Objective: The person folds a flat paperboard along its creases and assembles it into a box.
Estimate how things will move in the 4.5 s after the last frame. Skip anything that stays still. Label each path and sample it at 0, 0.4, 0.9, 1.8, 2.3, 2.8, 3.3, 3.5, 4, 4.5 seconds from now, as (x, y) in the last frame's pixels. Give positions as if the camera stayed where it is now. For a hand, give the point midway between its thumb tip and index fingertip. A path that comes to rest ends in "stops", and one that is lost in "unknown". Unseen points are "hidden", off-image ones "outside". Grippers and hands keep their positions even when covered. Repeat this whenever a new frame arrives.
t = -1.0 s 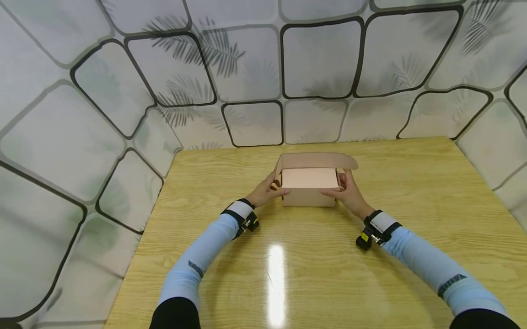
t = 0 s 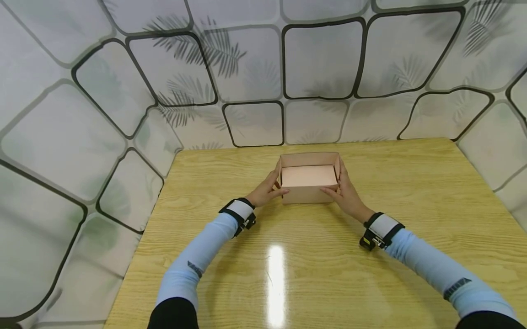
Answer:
right hand: (330, 171) (331, 174) (339, 168) (334, 159) (336, 165) (334, 167) (334, 172) stops

